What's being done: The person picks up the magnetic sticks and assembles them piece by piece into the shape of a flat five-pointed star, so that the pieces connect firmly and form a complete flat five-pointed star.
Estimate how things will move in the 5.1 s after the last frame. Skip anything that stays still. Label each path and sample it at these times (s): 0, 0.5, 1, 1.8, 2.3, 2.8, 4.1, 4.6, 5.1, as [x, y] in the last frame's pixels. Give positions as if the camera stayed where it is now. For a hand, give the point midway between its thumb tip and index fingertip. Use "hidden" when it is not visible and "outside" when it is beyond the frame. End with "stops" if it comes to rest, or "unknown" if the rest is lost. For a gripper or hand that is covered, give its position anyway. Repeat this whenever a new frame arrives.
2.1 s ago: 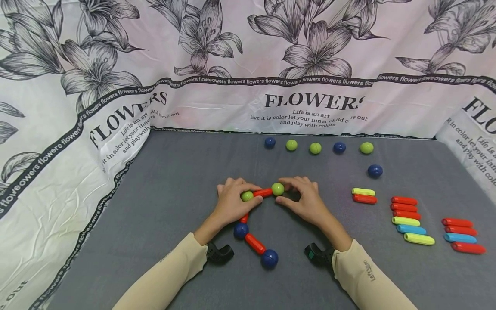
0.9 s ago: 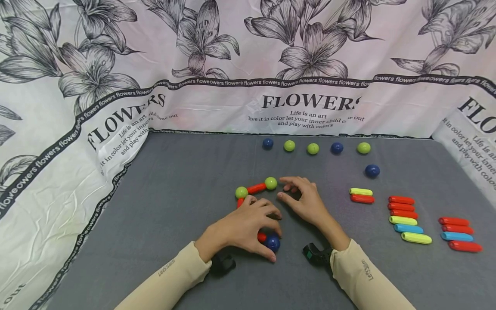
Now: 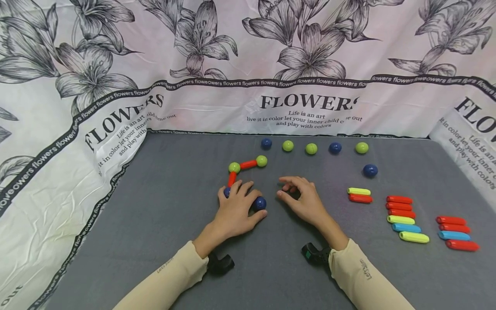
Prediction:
magnetic stick and ball assembly: [237, 179] [250, 185] [256, 185] stops
red magnetic stick: [360, 198] [360, 198] [360, 198] [360, 199] [349, 204] [300, 210] [284, 214] [285, 214] [278, 218]
left hand: [269, 204] [276, 222] [276, 218] [274, 215] stops
right hand: [282, 187] [287, 177] [287, 181] [350, 195] [348, 206] [301, 212] [283, 215] [285, 214] [286, 212]

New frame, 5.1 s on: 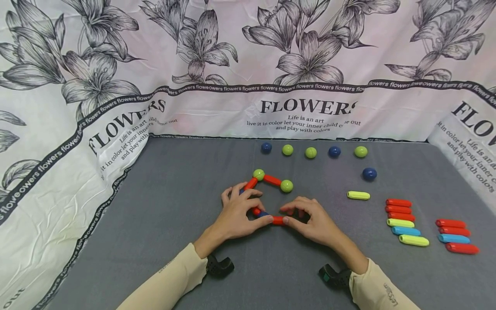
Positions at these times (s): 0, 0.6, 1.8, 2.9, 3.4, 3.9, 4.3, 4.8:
dark blue magnetic ball: [370, 174] [370, 174] [370, 174] [364, 176] [331, 179] [301, 201] [295, 214] [293, 217]
left hand: [272, 217] [266, 206] [279, 223] [276, 221] [276, 220] stops
right hand: [286, 214] [294, 206] [337, 174] [363, 173] [331, 179] [301, 201] [297, 214] [294, 219]

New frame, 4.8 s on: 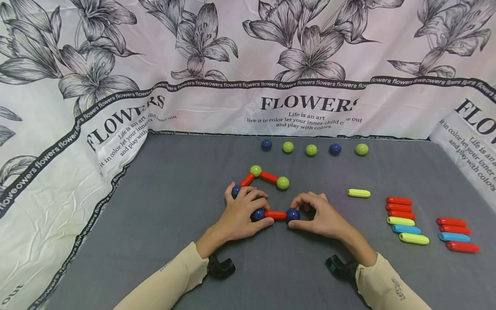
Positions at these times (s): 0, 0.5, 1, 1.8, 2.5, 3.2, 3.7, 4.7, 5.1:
magnetic stick and ball assembly: [254, 185] [254, 185] [255, 185] [255, 185] [257, 186] [259, 188] [260, 189] [264, 190] [264, 191]
red magnetic stick: [275, 215] [276, 216] [276, 215] [276, 216] [280, 218] [281, 221] [281, 222] [264, 215] [266, 218]
dark blue magnetic ball: [293, 215] [293, 215] [293, 216] [293, 217] [297, 218] [298, 222] [298, 224] [275, 224] [275, 225]
yellow-green magnetic stick: [358, 193] [358, 193] [358, 193] [359, 192] [323, 196] [300, 197] [297, 198] [290, 203] [290, 203]
left hand: [275, 215] [274, 216] [274, 216] [275, 216] [276, 218] [277, 222] [277, 222] [266, 213] [283, 224]
right hand: [294, 217] [294, 214] [301, 199] [357, 192] [322, 198] [302, 201] [300, 197] [294, 206] [292, 203]

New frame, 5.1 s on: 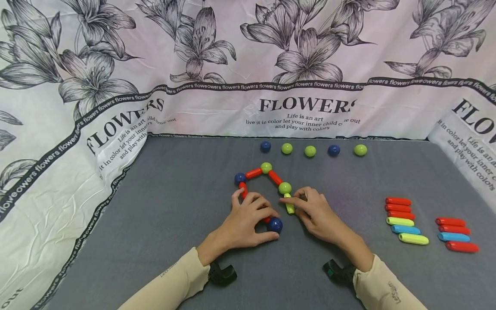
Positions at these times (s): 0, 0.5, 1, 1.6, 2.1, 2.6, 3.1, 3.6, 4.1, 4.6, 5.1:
magnetic stick and ball assembly: [263, 192] [261, 192] [261, 191] [261, 191] [259, 189] [261, 193] [268, 196] [274, 208] stops
red magnetic stick: [265, 219] [263, 215] [263, 215] [259, 213] [278, 201] [280, 183] [283, 183] [285, 189] [284, 188] stops
dark blue magnetic ball: [274, 226] [272, 220] [272, 219] [273, 220] [290, 193] [276, 171] [279, 172] [278, 177] [276, 177] [274, 175] [273, 175]
yellow-green magnetic stick: [289, 204] [282, 206] [278, 204] [279, 203] [278, 182] [262, 174] [265, 176] [267, 185] [265, 185] stops
left hand: [283, 225] [278, 221] [278, 218] [258, 193] [276, 206] [282, 208] [261, 191] [264, 198] stops
right hand: [291, 204] [283, 209] [279, 208] [273, 219] [302, 190] [286, 201] [288, 195] [287, 195] [290, 189] stops

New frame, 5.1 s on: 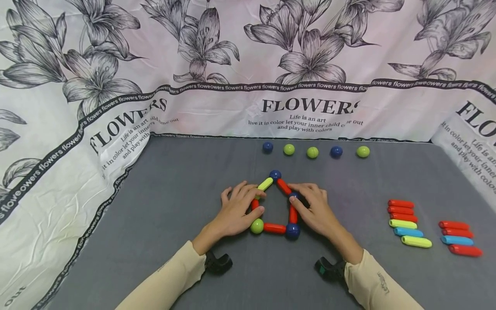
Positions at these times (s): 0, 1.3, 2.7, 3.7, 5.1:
left hand: [268, 202] [269, 201] [266, 194] [279, 219] [275, 223]
right hand: [292, 191] [293, 191] [297, 189] [303, 186] [398, 216]

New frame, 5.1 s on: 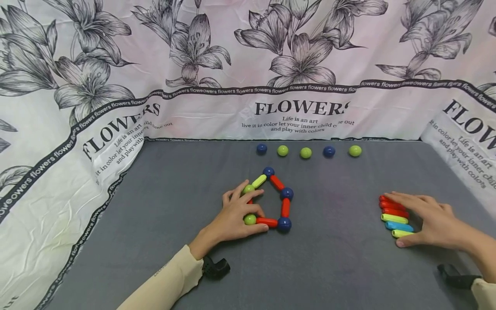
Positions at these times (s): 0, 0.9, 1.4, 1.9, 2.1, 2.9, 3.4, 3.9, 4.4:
magnetic stick and ball assembly: [267, 201] [266, 197] [261, 196] [260, 196] [260, 196] [254, 195] stops
red magnetic stick: [277, 183] [276, 180] [270, 180] [269, 179] [269, 179] [265, 179] stops
dark blue magnetic ball: [268, 172] [268, 170] [262, 170] [261, 169] [261, 169] [257, 169] stops
yellow-green magnetic stick: [259, 181] [258, 178] [252, 177] [252, 177] [252, 177] [246, 177] stops
bunch of red, yellow and blue sticks: [395, 213] [348, 184] stops
yellow-green magnetic stick: [404, 234] [351, 200] [352, 202] [319, 208] [305, 207] [290, 217] [286, 220] stops
left hand: [269, 224] [266, 221] [261, 219] [270, 217] [277, 218] stops
right hand: [389, 214] [344, 188] [351, 204] [318, 210] [305, 208] [289, 218] [283, 221] stops

